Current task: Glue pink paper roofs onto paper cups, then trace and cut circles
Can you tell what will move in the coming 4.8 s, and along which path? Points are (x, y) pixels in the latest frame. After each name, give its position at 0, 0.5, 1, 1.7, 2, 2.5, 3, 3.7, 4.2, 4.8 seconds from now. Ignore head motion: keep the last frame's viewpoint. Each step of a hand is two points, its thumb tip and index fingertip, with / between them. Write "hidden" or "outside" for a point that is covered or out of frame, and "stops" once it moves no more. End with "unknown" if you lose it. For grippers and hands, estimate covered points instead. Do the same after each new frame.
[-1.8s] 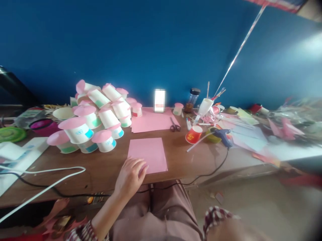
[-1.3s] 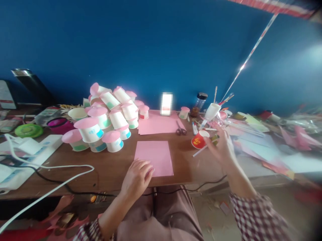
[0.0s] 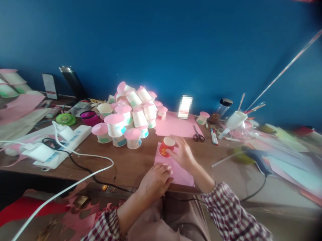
left hand: (172, 178)/(174, 172) (171, 178)/(174, 172) (163, 149)/(164, 138) (169, 149)/(166, 138) (171, 149)/(166, 138) (169, 150)/(164, 136) (168, 150)/(164, 137) (169, 149)/(164, 138) stops
right hand: (169, 149)/(169, 136) (168, 149)/(169, 135) (178, 148)/(169, 136) (182, 144)/(176, 133) (182, 166)/(176, 158) (181, 166)/(176, 161) (181, 165)/(175, 160) (181, 165)/(175, 159) (180, 165)/(176, 159) (193, 176)/(185, 166)

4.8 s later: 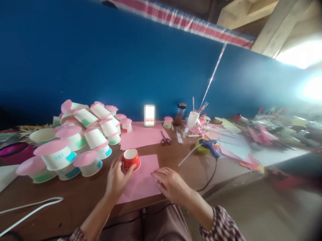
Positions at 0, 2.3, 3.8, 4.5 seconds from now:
white marker with blue end: (178, 137) hidden (156, 184) (168, 207)
blue marker cap: hidden hidden (154, 172) (173, 194)
left hand: (133, 164)/(126, 155) (132, 163)/(125, 155) (159, 201)/(165, 197) (169, 223)/(169, 228)

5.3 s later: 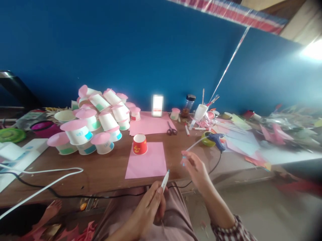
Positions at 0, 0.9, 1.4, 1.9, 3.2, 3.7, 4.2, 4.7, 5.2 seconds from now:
white marker with blue end: (164, 185) (162, 195) (157, 183) (163, 186) (161, 127) (137, 117) (127, 130) stops
blue marker cap: (184, 161) (177, 140) stops
left hand: (162, 187)/(167, 193) (162, 190)/(164, 189) (155, 179)/(157, 175) (156, 180)/(161, 179) (144, 154)/(143, 141) (141, 155)/(144, 142) (144, 152)/(144, 143) stops
right hand: (185, 158)/(183, 155) (177, 140)/(179, 138) (163, 182)/(160, 164) (164, 193)/(158, 179) (158, 128)/(156, 126) (135, 117)/(138, 121) (125, 130)/(128, 133) (126, 132)/(130, 134) (125, 132)/(129, 134)

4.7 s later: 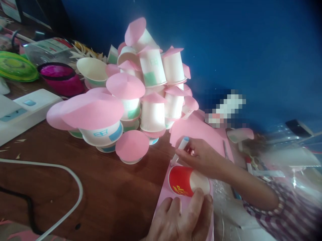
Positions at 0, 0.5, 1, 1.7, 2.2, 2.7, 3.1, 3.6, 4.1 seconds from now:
red paper cup: (188, 181) (188, 182) (188, 182) (190, 182) (202, 190) (215, 200) (217, 206) (210, 201) (208, 205)
white marker with blue end: (180, 151) (179, 151) (182, 150) (198, 157) (215, 170) (222, 189) (222, 212) outside hidden
left hand: (201, 214)/(206, 198) (200, 216)/(205, 198) (199, 216)/(205, 198) (194, 211)/(205, 197) (189, 213)/(208, 197) (188, 218)/(209, 196) (190, 215)/(211, 197) (190, 215)/(205, 192) (197, 220)/(208, 196)
right hand: (177, 149)/(181, 156) (176, 149)/(181, 156) (180, 149)/(181, 156) (197, 156)/(194, 159) (210, 171)/(207, 171) (221, 192)/(217, 189) (220, 217)/(219, 212) outside unknown

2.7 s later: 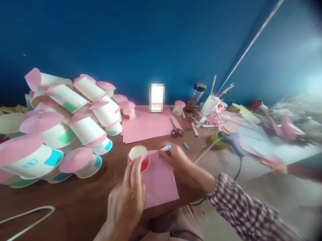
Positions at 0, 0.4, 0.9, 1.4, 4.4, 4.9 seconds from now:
red paper cup: (139, 157) (141, 159) (140, 159) (134, 160) (127, 169) (127, 167)
white marker with blue end: (162, 150) (163, 163) (178, 164) (181, 150) (111, 155) (121, 139)
left hand: (137, 180)/(139, 158) (138, 177)/(140, 158) (138, 177)/(143, 158) (134, 176)/(142, 159) (144, 202)/(149, 175) (146, 195)/(149, 171)
right hand: (160, 152)/(159, 152) (163, 166)/(162, 164) (176, 165)/(174, 164) (181, 151)/(178, 147) (107, 151)/(112, 153) (119, 135)/(127, 138)

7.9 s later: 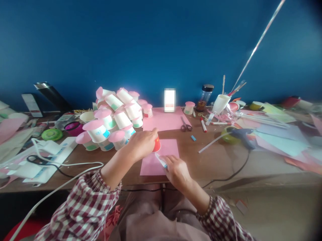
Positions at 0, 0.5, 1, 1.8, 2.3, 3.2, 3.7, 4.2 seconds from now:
red paper cup: (156, 144) (157, 143) (157, 143) (157, 144) (156, 143) (171, 136) (171, 142) (170, 142)
white marker with blue end: (161, 161) (168, 158) (167, 157) (164, 160) (196, 164) (226, 181) (225, 181) (214, 158)
left hand: (150, 139)/(154, 136) (150, 138)/(155, 136) (150, 139)/(154, 137) (150, 139)/(155, 135) (156, 140)/(157, 136) (170, 135)/(167, 118) (172, 142)/(170, 127) (160, 170)/(163, 163)
right hand: (164, 164)/(159, 158) (173, 162)/(166, 154) (171, 161)/(164, 153) (168, 164)/(162, 157) (197, 166)/(194, 162) (227, 184)/(223, 177) (226, 184)/(223, 178) (210, 162)/(209, 156)

